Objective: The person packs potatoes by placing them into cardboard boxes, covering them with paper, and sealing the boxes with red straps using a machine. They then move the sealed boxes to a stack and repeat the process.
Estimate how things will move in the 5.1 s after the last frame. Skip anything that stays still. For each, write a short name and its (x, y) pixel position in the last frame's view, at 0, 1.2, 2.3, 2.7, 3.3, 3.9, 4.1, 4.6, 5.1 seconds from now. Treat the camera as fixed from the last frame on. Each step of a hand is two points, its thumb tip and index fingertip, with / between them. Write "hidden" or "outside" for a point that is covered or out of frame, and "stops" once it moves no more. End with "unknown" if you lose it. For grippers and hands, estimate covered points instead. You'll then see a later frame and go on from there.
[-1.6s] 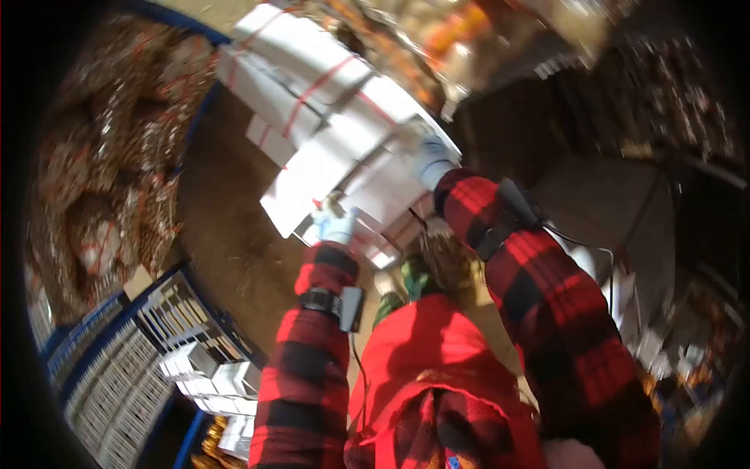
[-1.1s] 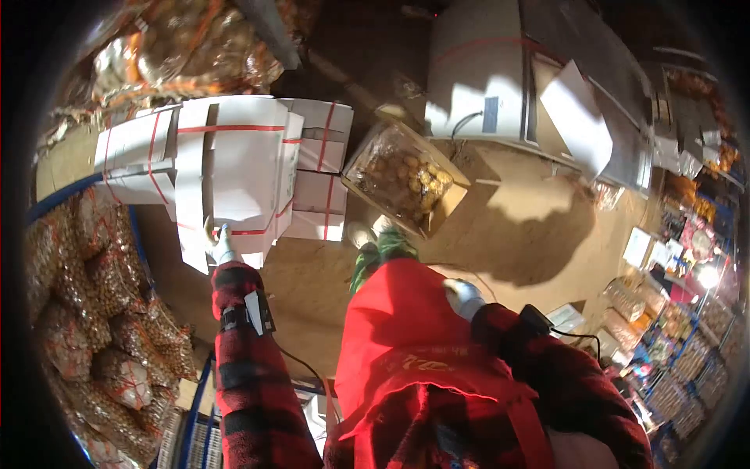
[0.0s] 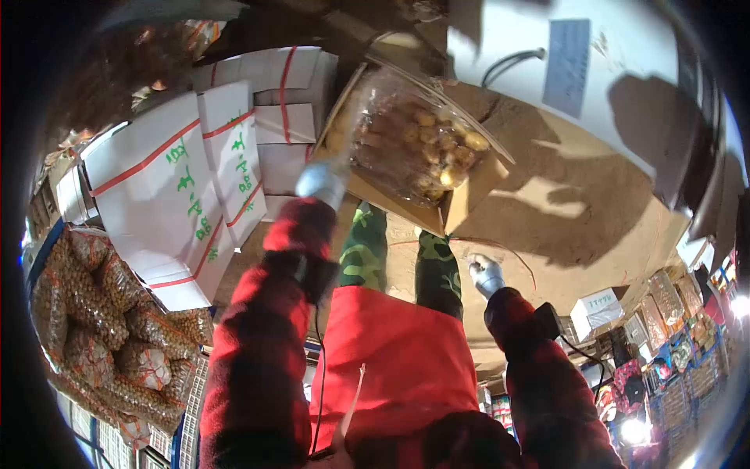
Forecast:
white cardboard box of potatoes: (412, 147) (468, 211) (699, 384) hidden hidden hidden hidden hidden hidden
left hand: (345, 172)/(339, 174) (399, 195)/(376, 197) unknown
right hand: (470, 265)/(468, 260) (523, 263)/(523, 273) (659, 441)/(655, 437) unknown

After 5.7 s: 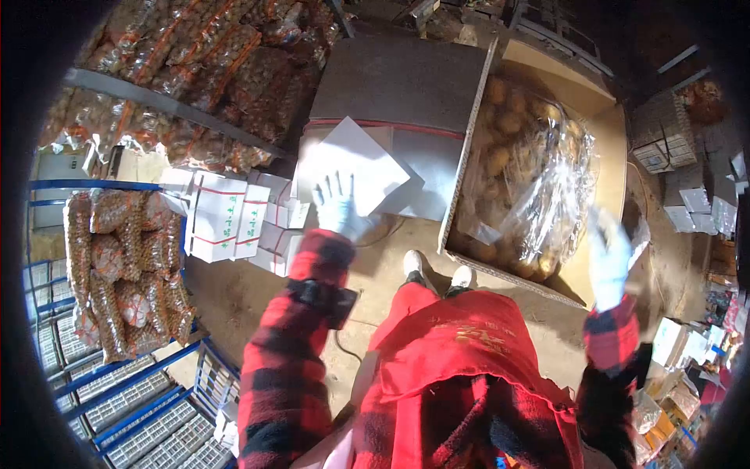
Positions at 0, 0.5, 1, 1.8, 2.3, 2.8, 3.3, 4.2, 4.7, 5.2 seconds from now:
white cardboard box of potatoes: (533, 176) (534, 173) (542, 174) (521, 196) (521, 196) (521, 196) (521, 196) (533, 177) (523, 174) (503, 183)
white paper sheet with brown back: (354, 166) (311, 74) (526, 153) (548, 138) (588, 105) outside (312, 140) (355, 160) stops
white paper sheet with brown back: hidden hidden hidden (596, 157) (562, 138) (540, 149) (563, 152) (583, 155) (552, 192) (548, 193)
left hand: (368, 211)/(348, 171) (295, 102)/(296, 92) (519, 196)/(520, 190) (624, 226)/(581, 142) (569, 187)/(572, 175) (544, 285)/(559, 259) (323, 298)/(340, 279) (474, 191)/(482, 159) (518, 256)/(538, 231) (555, 211)/(559, 176)
right hand: (592, 225)/(595, 208) (593, 240)/(595, 229) (603, 252)/(607, 242) (613, 193)/(602, 182) (631, 160)/(633, 153) (596, 67)/(607, 51) (339, 149)/(336, 150) (596, 220)/(603, 181) (563, 174)/(564, 135) (584, 152)/(563, 123)

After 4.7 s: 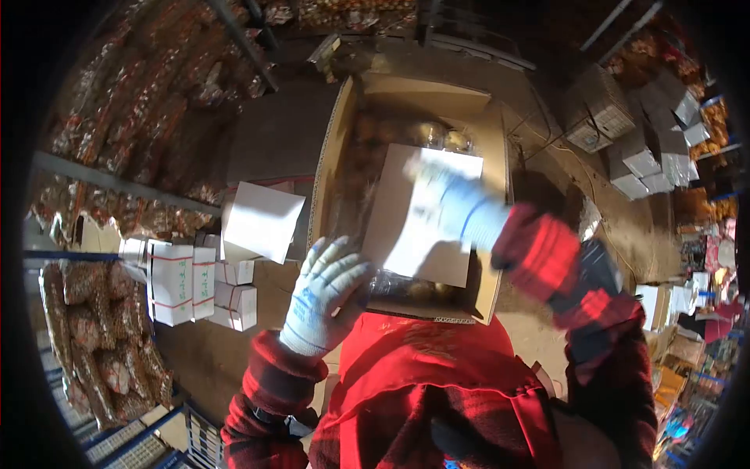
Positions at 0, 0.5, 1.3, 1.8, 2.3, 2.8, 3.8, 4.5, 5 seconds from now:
white cardboard box of potatoes: (412, 199) (405, 210) (414, 220) (398, 219) (411, 216) (415, 207) (432, 218) (409, 198) (396, 210)
red plastic strap: (281, 178) (281, 178) (281, 178) (281, 178) (281, 178) (281, 178) (296, 182) (420, 138) (522, 126)
left hand: (359, 292)/(369, 267) (411, 237)/(406, 202) (440, 190)/(436, 148) (310, 164)/(315, 144) (395, 168)/(391, 134) (394, 209)/(393, 170) (224, 165)/(220, 168) (517, 136)/(527, 131) (451, 124)/(456, 98)
right hand: (417, 196)/(411, 157) (460, 161)/(436, 138) (503, 136)/(497, 122) (417, 147)/(427, 120) (420, 153)/(427, 124) (400, 202)/(428, 172) (381, 174)/(413, 143) (437, 164)/(444, 159) (489, 148)/(478, 150)

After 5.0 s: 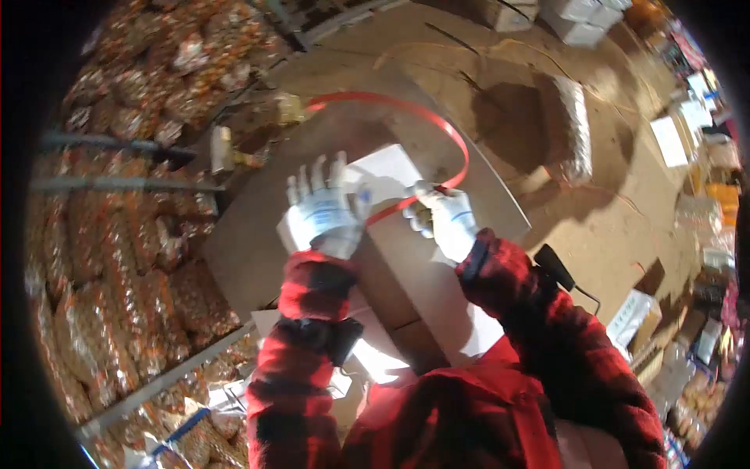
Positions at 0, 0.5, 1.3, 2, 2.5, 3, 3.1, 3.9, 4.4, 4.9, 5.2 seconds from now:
white cardboard box of potatoes: (387, 264) (406, 255) (420, 243) (417, 246) (417, 240) (416, 241) (415, 241) (410, 275) (397, 286) (392, 240) (369, 192)
red plastic strap: (439, 123) (469, 181) (438, 197) (440, 169) (452, 151) (450, 133) (441, 148) (389, 209) (358, 220) (355, 170) (325, 121)
left hand: (360, 191)/(342, 157) (355, 193)/(342, 159) (349, 189)/(342, 156) (346, 191)/(337, 159) (353, 188)/(338, 158) (351, 191)/(341, 159) (352, 191)/(340, 159) (337, 226)/(315, 209) (377, 342)/(398, 328) (361, 309)/(378, 299) (317, 265)/(337, 255)
right hand: (420, 186)/(410, 196) (504, 179)/(515, 156) (527, 181)/(529, 182) (468, 167)/(468, 166) (453, 165)/(453, 164) (435, 176)/(433, 172) (432, 172)/(432, 170) (475, 309)/(487, 272) (478, 327)/(486, 290) (481, 308)/(464, 281) (439, 255)/(424, 215)

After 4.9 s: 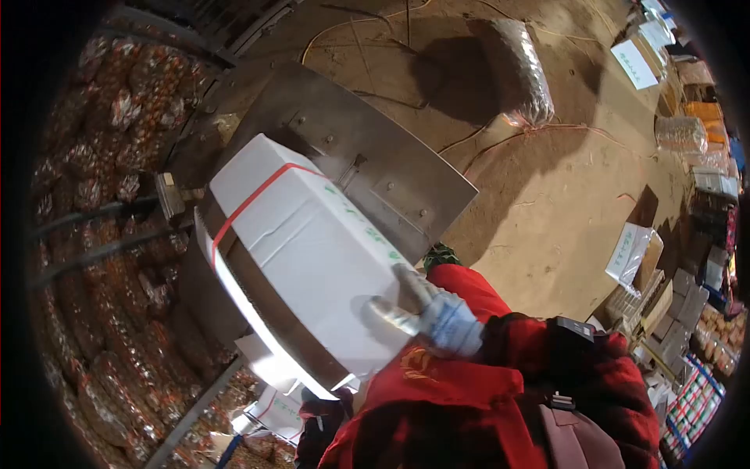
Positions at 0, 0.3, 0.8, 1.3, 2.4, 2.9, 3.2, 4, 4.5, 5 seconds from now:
white cardboard box of potatoes: (305, 258) (269, 216) (224, 249) (212, 269) (230, 242) (230, 217) (240, 205) (261, 194) (256, 193) (235, 212)
red plastic strap: (252, 197) (216, 157) (197, 184) (198, 193) (215, 166) stops
red plastic strap: (424, 127) (424, 127) (424, 127) (424, 127) (382, 147) (365, 190) (363, 196) (397, 185) (358, 201) (330, 207)
left hand: (304, 328)/(322, 314) (243, 301)/(263, 284) (235, 294)/(223, 288) (260, 358)/(249, 366) (216, 244)/(207, 219) (255, 218)/(221, 195) (258, 214)/(229, 191) (258, 208)/(236, 190) (263, 210)/(236, 189) (254, 214)/(223, 193)
right hand: (410, 315)/(376, 293) (355, 262)/(322, 227) (252, 301)/(232, 258) (245, 304)/(227, 272) (279, 212)/(282, 218) (351, 158)/(356, 160) (378, 163)/(376, 160) (391, 136)/(393, 140) (365, 157)/(358, 160) (314, 219)/(303, 190)

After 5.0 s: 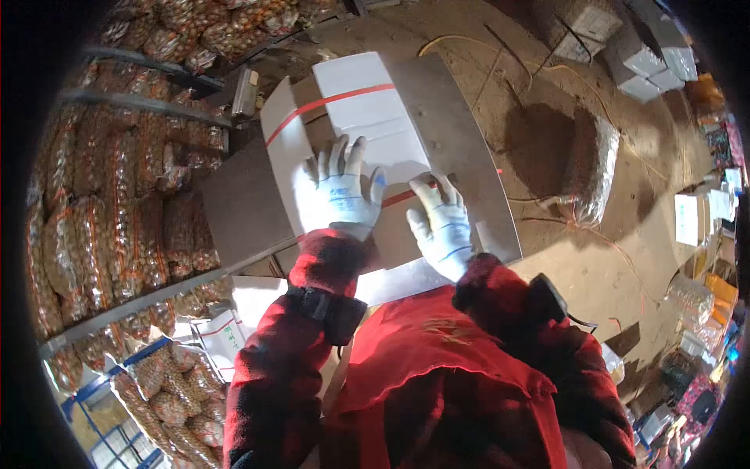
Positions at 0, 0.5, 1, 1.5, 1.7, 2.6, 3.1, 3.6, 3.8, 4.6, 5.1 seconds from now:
white cardboard box of potatoes: (357, 162) (320, 193) (318, 197) (345, 203) (347, 293) (346, 453) (291, 459) (260, 441) (233, 428) (187, 371) (192, 366)
red plastic strap: (325, 101) (325, 101) (309, 110) (324, 96) (340, 141) (316, 383) (265, 410) (258, 404) (233, 395) (181, 337) (191, 339)
red plastic strap: (398, 197) (398, 197) (382, 191) (379, 160) (371, 207) (369, 385) (333, 407) (323, 418) (296, 414) (221, 354) (232, 361)
left hand: (375, 176)/(361, 140) (323, 272)/(343, 253) (317, 224)/(329, 211) (332, 257)/(341, 256) (341, 348)/(356, 342) (365, 465)/(371, 460) (304, 468)/(310, 466) (273, 457)/(277, 456) (243, 445)/(247, 443) (192, 379)/(189, 378) (195, 379)/(192, 377)
right hand: (420, 212)/(426, 184) (411, 214)/(404, 187) (329, 138)/(297, 112) (339, 100)/(302, 101) (352, 197)/(322, 179) (343, 440)/(332, 435) (274, 444)/(273, 443) (253, 431)/(254, 428) (226, 417)/(228, 414) (181, 358)/(174, 354) (224, 389)/(224, 384)

